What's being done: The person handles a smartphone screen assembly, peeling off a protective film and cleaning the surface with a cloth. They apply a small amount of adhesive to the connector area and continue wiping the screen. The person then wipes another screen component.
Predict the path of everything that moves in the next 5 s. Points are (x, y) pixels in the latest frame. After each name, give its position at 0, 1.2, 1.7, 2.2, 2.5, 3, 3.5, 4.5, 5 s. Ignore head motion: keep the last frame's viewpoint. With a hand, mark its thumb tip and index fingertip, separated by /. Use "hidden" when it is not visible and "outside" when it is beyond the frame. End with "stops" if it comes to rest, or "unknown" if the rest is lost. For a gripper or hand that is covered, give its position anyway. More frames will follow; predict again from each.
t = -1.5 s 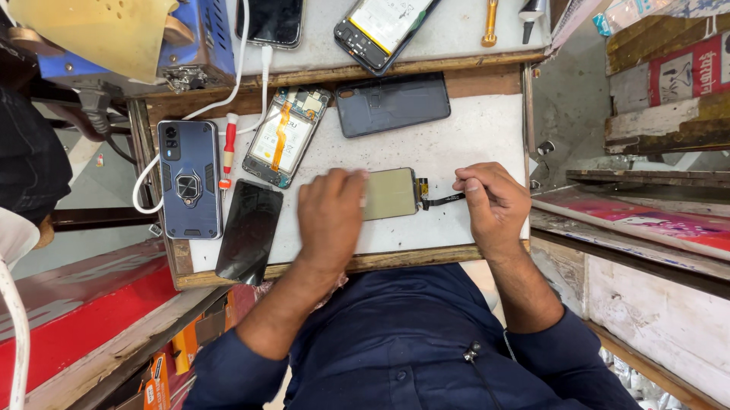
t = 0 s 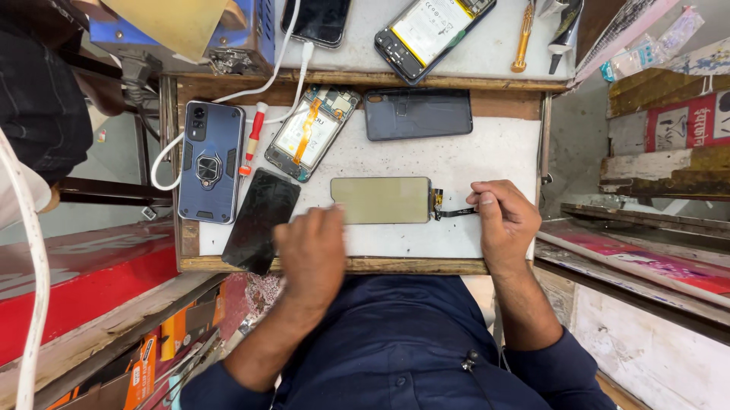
pink floral cloth: (262, 293) (296, 283) (287, 273) (287, 265) (286, 265) (270, 277) (321, 289) (328, 268) (339, 298)
left hand: (339, 222)/(342, 208) (412, 210)/(418, 195) (378, 200)/(381, 185) (364, 181)/(363, 178) (366, 185)/(365, 177) (348, 184)/(346, 178) (325, 265)/(323, 260) (322, 239)/(325, 228) (341, 287)/(337, 275)
right hand: (484, 192)/(475, 185) (493, 189)/(482, 182) (494, 188)/(483, 183) (493, 188)/(482, 182) (491, 190)/(481, 184) (495, 191)/(485, 185) (454, 214)/(447, 209) (352, 265)/(348, 265) (351, 285)/(354, 280)

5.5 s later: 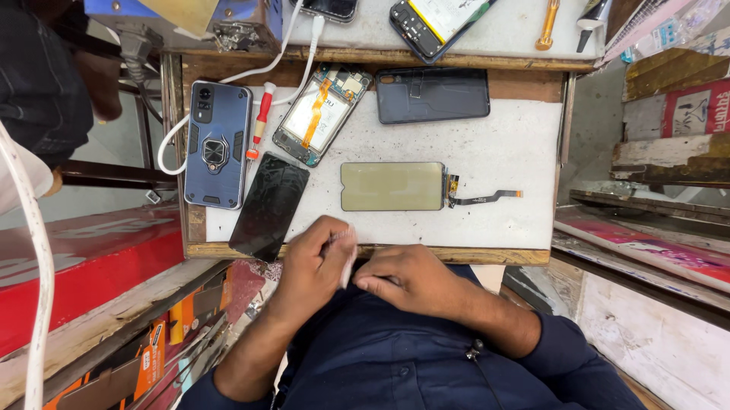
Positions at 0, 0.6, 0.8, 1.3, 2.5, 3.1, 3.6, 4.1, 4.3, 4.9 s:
phone screen panel with flex cable: (392, 187) (392, 187) (397, 186) (406, 170) stops
pink floral cloth: (347, 260) (359, 203) (341, 201) (280, 271) (295, 263) (285, 266) (322, 265) (301, 266) (305, 266) (278, 266)
left hand: (350, 236)/(353, 239) (355, 210)/(357, 195) (341, 207)/(341, 191) (359, 200)/(362, 179) (386, 193)/(394, 157) (381, 175)/(386, 137) (435, 207)/(449, 175) (439, 197)/(453, 165) (435, 205)/(450, 171) (367, 181)/(374, 142)
right hand: (365, 288)/(361, 280) (424, 222)/(413, 172) (419, 214)/(423, 174) (472, 179)/(486, 142) (520, 167)/(516, 161) stops

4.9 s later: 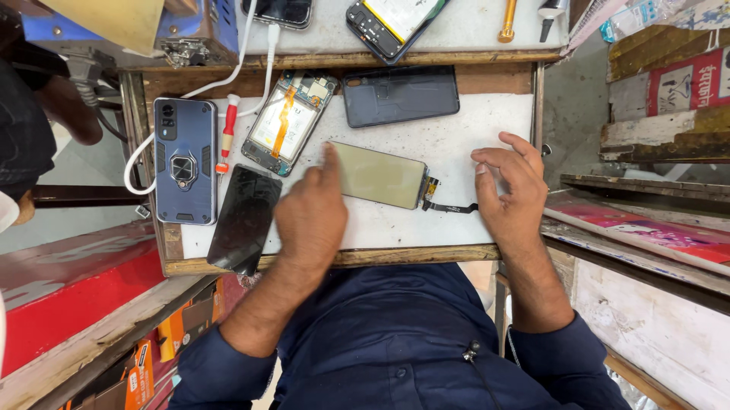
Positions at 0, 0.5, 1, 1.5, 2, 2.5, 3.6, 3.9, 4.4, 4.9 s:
pink floral cloth: (248, 280) (243, 280) (242, 281) (249, 278) (258, 278) (270, 278) (322, 228) (324, 218) (323, 219) (328, 223)
left hand: (334, 187)/(337, 147) (327, 193)/(328, 151) (340, 180)/(347, 138) (338, 185)/(342, 141) (351, 202)/(358, 161) (359, 234)/(371, 191) (317, 220)/(317, 189) (317, 219)/(317, 187) (317, 220)/(318, 189) (325, 221)/(329, 193)
right hand: (485, 167)/(478, 159) (483, 166)/(477, 158) (482, 166)/(476, 159) (478, 166)/(471, 158) (473, 165)/(467, 158) (472, 167)/(466, 158) (433, 184)/(433, 172) (431, 181)/(432, 174) stops

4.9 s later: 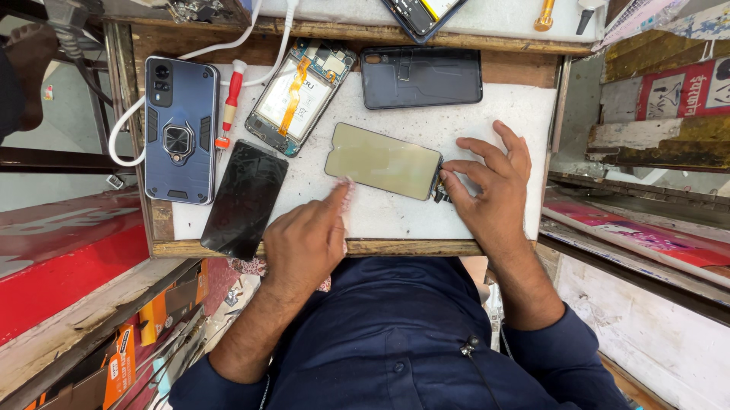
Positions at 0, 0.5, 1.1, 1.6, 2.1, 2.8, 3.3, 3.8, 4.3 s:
pink floral cloth: (341, 216) (277, 271) (278, 266) (276, 265) (273, 268) (271, 268) (266, 268) stops
left hand: (337, 214)/(345, 185) (412, 237)/(426, 224) (418, 227)/(426, 215) (416, 229)/(426, 214) (415, 234)/(427, 217) stops
right hand: (444, 177)/(447, 171) (454, 194)/(442, 173) (465, 196)/(448, 176) (460, 203)/(445, 189) (456, 201)/(447, 187) (458, 192)/(451, 174) (446, 180)/(448, 169) stops

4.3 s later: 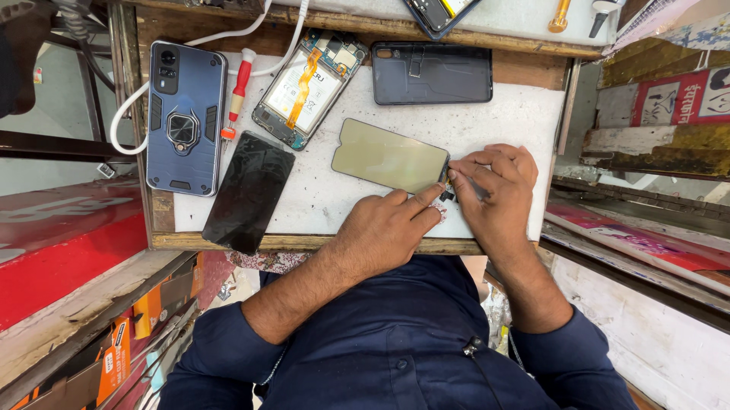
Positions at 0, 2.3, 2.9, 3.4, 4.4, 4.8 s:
phone screen panel with flex cable: (390, 157) (397, 172) stops
pink floral cloth: (269, 261) (413, 258) (389, 325) (420, 263) (360, 291) (388, 288)
left hand: (419, 229)/(432, 213) (406, 256)/(416, 248) (378, 311)/(390, 310) (408, 315)/(399, 291) (374, 296)/(367, 252) (370, 298)/(374, 261)
right hand: (453, 175)/(454, 164) outside (416, 313)/(390, 272) (427, 282)/(406, 255) (372, 311)/(372, 299) (381, 279)/(391, 248)

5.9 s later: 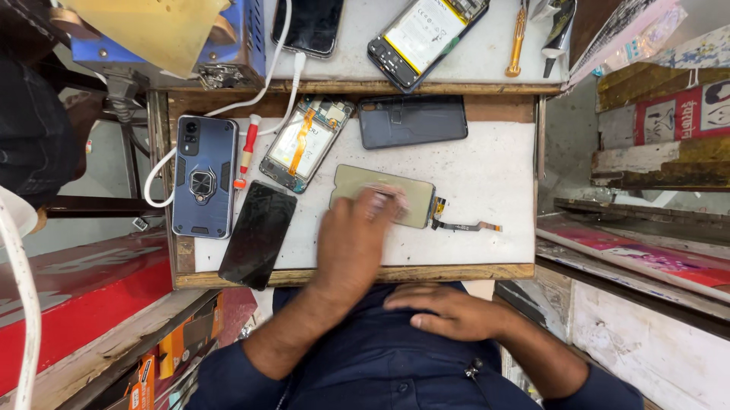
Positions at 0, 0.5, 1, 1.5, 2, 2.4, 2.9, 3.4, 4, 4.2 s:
pink floral cloth: (386, 203) (398, 220) (419, 206) (433, 199) (348, 234) (408, 290) (399, 286) (402, 320) (386, 266) (429, 221)
left hand: (383, 223)/(389, 199) (389, 222)/(399, 203) (407, 209)/(418, 193) (417, 206)/(429, 187) (334, 212)/(330, 189) (408, 291)/(413, 247) (394, 304)/(396, 266) (379, 303)/(389, 282) (379, 279)/(390, 234) (409, 225)/(420, 197)
right hand: (408, 321)/(386, 304) (452, 323)/(429, 301) (510, 238)/(494, 240) (522, 199)/(509, 187) (484, 207)/(483, 194) (393, 302)/(402, 264) (421, 269)/(415, 214) (390, 308)/(400, 230) (389, 282)/(396, 242) (449, 247)/(465, 218)

